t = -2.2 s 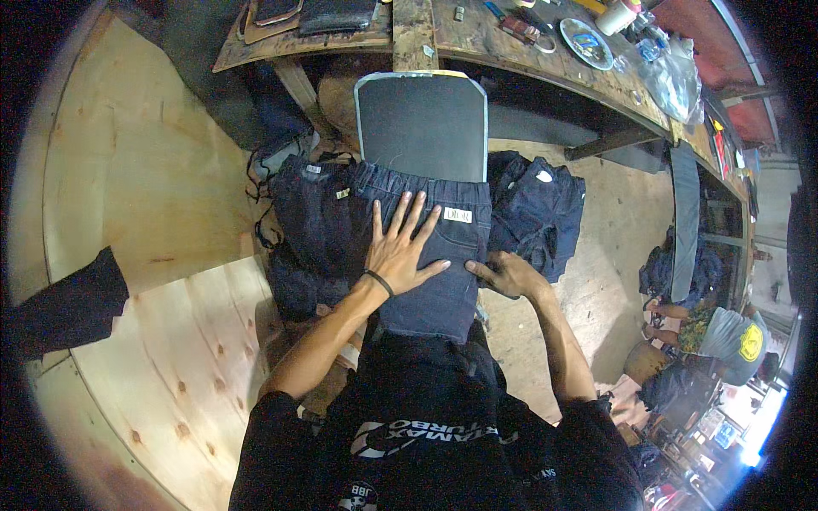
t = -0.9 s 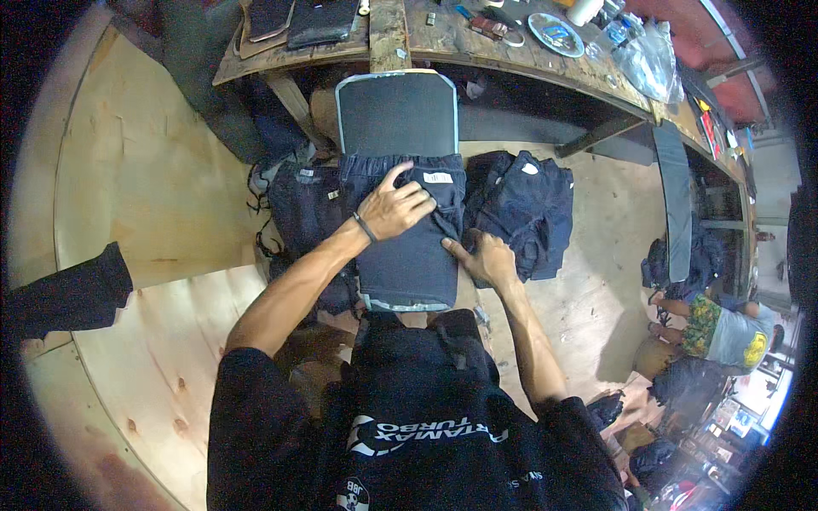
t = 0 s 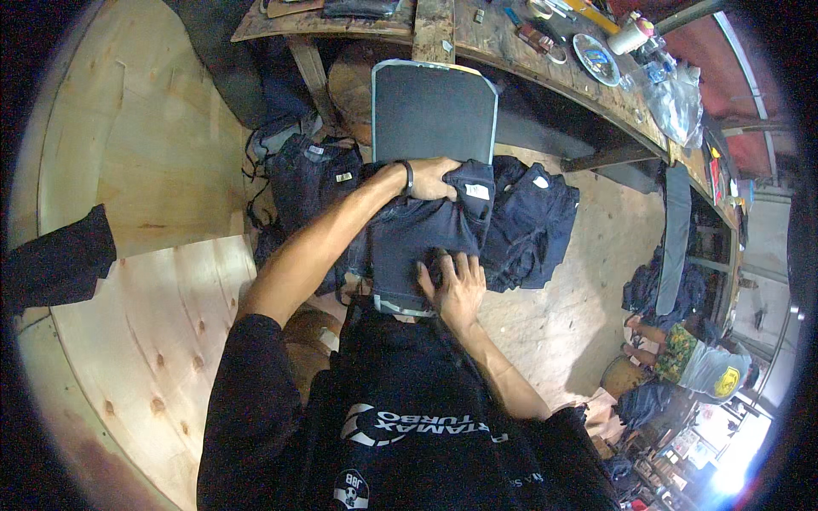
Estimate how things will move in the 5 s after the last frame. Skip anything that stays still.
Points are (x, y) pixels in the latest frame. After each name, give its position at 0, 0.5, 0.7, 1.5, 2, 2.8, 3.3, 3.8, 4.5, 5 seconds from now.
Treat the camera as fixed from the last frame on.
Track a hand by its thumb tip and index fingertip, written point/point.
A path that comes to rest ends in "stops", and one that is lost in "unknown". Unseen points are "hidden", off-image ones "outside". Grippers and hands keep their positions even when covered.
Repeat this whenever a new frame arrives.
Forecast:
dark denim Dior shorts: (429, 233) (428, 229) (427, 227) (433, 223) (434, 229) (435, 238) (434, 189) (441, 184) stops
small blue scrubbing block: (437, 268) (432, 271) (397, 258) (408, 298) (391, 288) (414, 194) (476, 98) (455, 223) (429, 280) (404, 273)
left hand: (451, 203)/(462, 183) (441, 209)/(428, 132) (439, 206)/(440, 134) (438, 207)/(438, 130) (437, 206)/(435, 130) (404, 239)/(360, 197) (452, 168)/(420, 100) (456, 150)/(424, 83) (460, 149)/(430, 90) (464, 150)/(445, 97)
right hand: (420, 267)/(438, 255) (414, 281)/(434, 236) (394, 278)/(400, 239) (407, 300)/(405, 265) (394, 290)/(396, 261) (395, 209)/(430, 175) (463, 99)/(491, 85) (444, 241)/(461, 207) (420, 283)/(422, 247) (398, 283)/(397, 250)

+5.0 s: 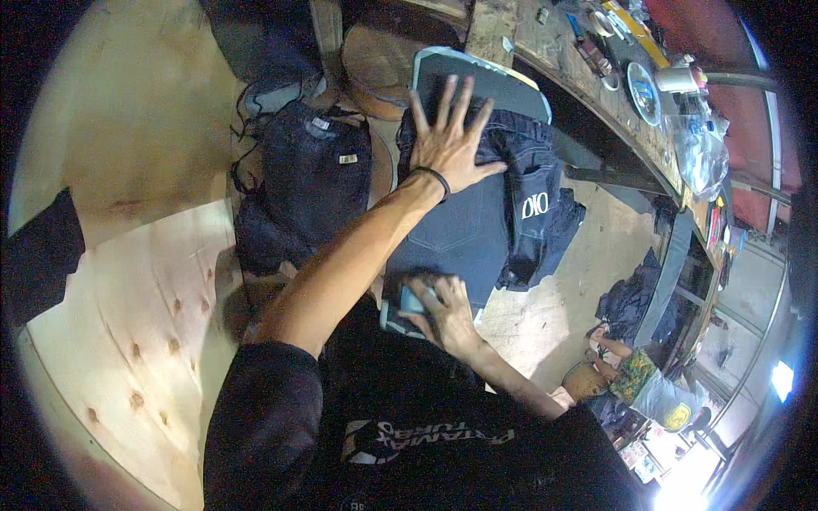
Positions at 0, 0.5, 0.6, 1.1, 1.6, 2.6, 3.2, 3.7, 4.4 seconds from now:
dark denim Dior shorts: (470, 207) (468, 201) (468, 200) (453, 209) (446, 224) (421, 303) (420, 214) (430, 188) (430, 198)
small blue scrubbing block: (414, 296) (442, 233) (441, 244) (509, 170) (495, 199) (446, 313) (505, 209) (422, 229) (416, 295)
left hand: (500, 168)/(493, 103) (503, 169)/(500, 114) (501, 169)/(498, 114) (425, 166)/(395, 140) (398, 227)/(387, 213) (365, 309)/(349, 285) (466, 240)/(489, 176) (493, 210)/(527, 142) (496, 205)/(525, 140)
right hand: (405, 305)/(410, 271) (431, 256)/(437, 212) (430, 254)/(433, 213) (499, 179)/(529, 157) (473, 212)/(512, 190) (423, 315)/(457, 290) (486, 221)/(524, 203) (415, 254)/(442, 230) (409, 304)/(417, 267)

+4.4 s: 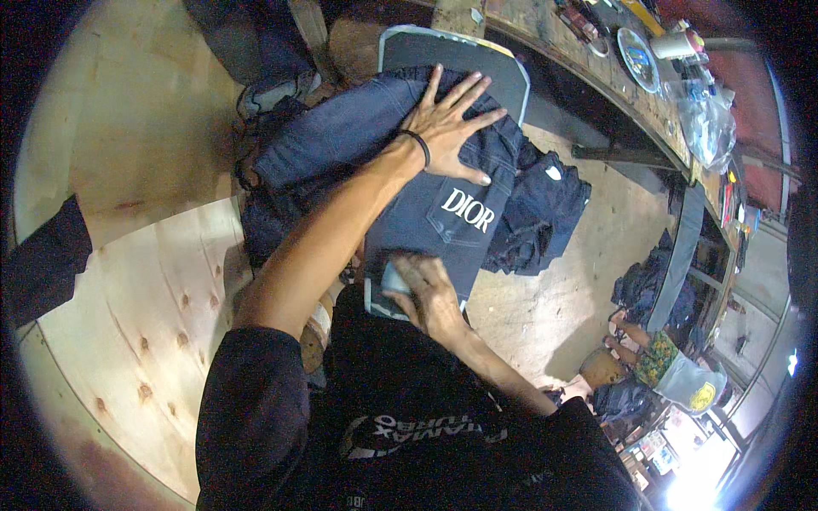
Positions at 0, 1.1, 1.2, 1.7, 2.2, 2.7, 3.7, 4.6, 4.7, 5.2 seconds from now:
dark denim Dior shorts: (412, 176) (409, 179) (413, 177) (429, 230) (431, 181) (434, 184) (435, 180) (440, 173) stops
small blue scrubbing block: (397, 275) (397, 288) (481, 210) (296, 209) (477, 108) (483, 103) (490, 106) (418, 243) (424, 251) (434, 271)
left hand: (481, 179)/(506, 110) (475, 170)/(483, 108) (439, 172)/(417, 123) (360, 251)/(334, 226) (403, 121)/(365, 117) (444, 181)/(425, 169) (442, 168)/(441, 102) (463, 148)/(425, 52) unknown
right hand: (392, 286)/(396, 246) (393, 290)/(403, 250) (442, 235)/(469, 197) (293, 249)/(308, 199) (452, 123)/(493, 102) (464, 102)/(503, 91) (472, 114)/(508, 102) (413, 264)/(412, 225) (416, 252)/(418, 211) (429, 261)/(440, 218)

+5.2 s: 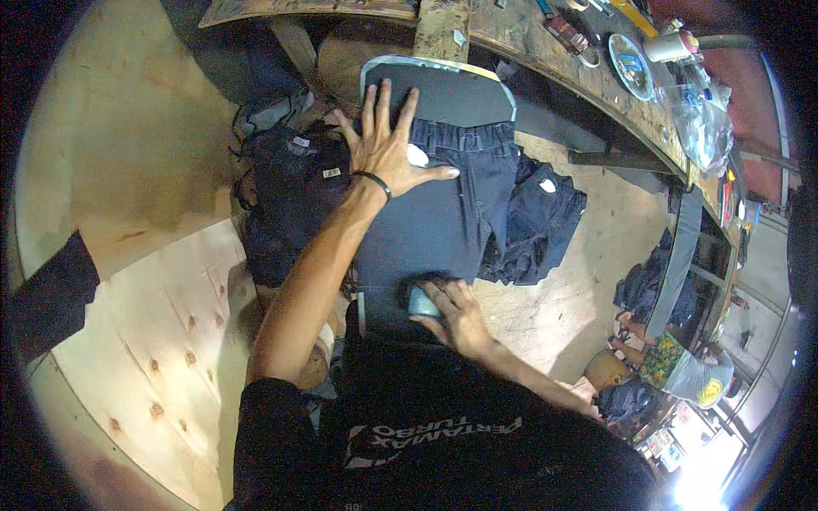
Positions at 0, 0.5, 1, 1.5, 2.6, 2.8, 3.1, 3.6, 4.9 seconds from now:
dark denim Dior shorts: (432, 207) (434, 211) (405, 322) (543, 284) (536, 234) stops
dark denim Dior shorts: (299, 189) (299, 189) (299, 189) (299, 189) (308, 196) (314, 196) (313, 194) (314, 202) (368, 343)
small blue scrubbing block: (424, 300) (495, 229) (462, 343) hidden hidden hidden hidden hidden hidden
left hand: (449, 177)/(410, 87) (442, 161)/(404, 86) (379, 335)/(371, 309) (521, 312)/(527, 267) (289, 192)/(255, 170) (290, 208)/(259, 203) (275, 178)/(262, 169) (279, 194)/(268, 193) (401, 379)/(385, 370)
right hand: (420, 290)/(429, 250) (500, 239)/(496, 228) (450, 316)/(442, 315) (570, 297)/(586, 300) (433, 327)/(448, 317) (415, 283)/(429, 278) (416, 257)/(430, 259) (425, 306)/(443, 306) (439, 370)/(422, 343)

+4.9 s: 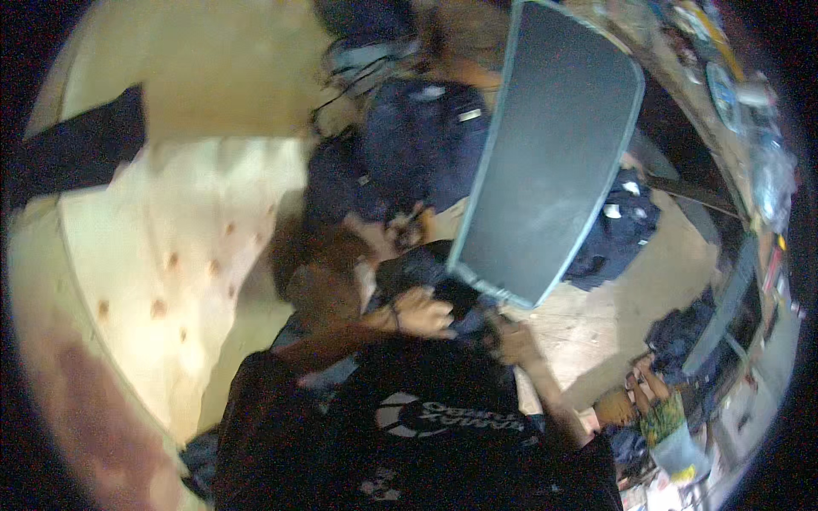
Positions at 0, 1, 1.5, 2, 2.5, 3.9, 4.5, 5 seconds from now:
dark denim Dior shorts: (428, 287) (487, 186) (528, 130) (532, 127) (507, 117) (527, 121) (516, 138) (516, 214)
small blue scrubbing block: hidden (560, 255) (572, 221) (540, 220) (519, 150) (491, 204) (609, 100) (468, 104)
left hand: (450, 338)/(435, 323) (551, 211)/(569, 152) (573, 151)/(562, 119) (577, 115)/(600, 101) (589, 117)/(576, 68) (596, 116)/(571, 79) (523, 99)/(490, 72) (439, 187)/(426, 158)
right hand: (489, 340)/(481, 304) (563, 222)/(566, 240) (554, 207)/(566, 222) (518, 215)/(552, 198) (507, 155)/(527, 118) (491, 209)/(499, 167) (591, 97)/(618, 89) (454, 143)/(500, 104)

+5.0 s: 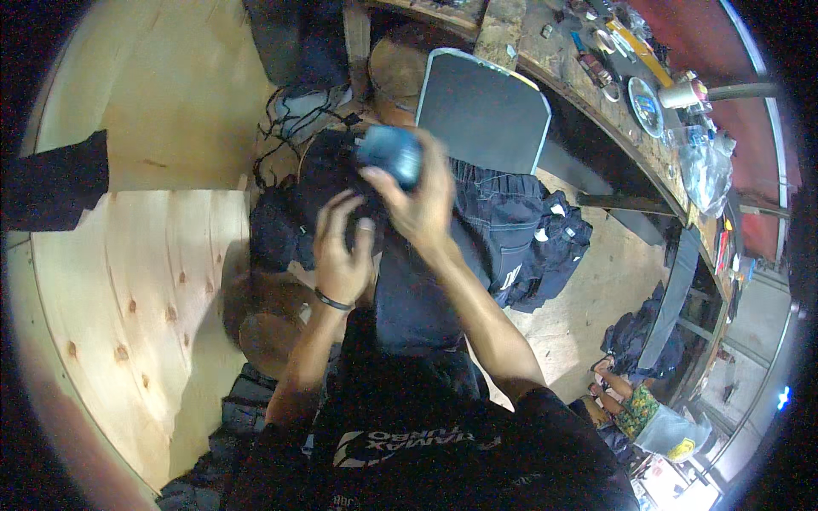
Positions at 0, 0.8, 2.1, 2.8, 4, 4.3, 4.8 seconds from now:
dark denim Dior shorts: (441, 249) (475, 159) (473, 158) (483, 160) (447, 240) (407, 240) (440, 168)
small blue scrubbing block: (391, 156) (570, 113) (453, 204) (415, 256) (503, 266) (421, 320) (416, 242)
left hand: (370, 231)/(357, 206) (511, 120)/(476, 49) (519, 115)/(508, 57) (519, 117)/(519, 68) (381, 266)/(372, 251) (314, 222)/(303, 205) (488, 177)/(513, 108)
right hand: (380, 192)/(419, 153) (545, 115)/(556, 111) (437, 233)/(452, 211) (402, 261)/(417, 225) (494, 256)/(506, 250) (416, 312)/(445, 265) (418, 261)/(444, 228)

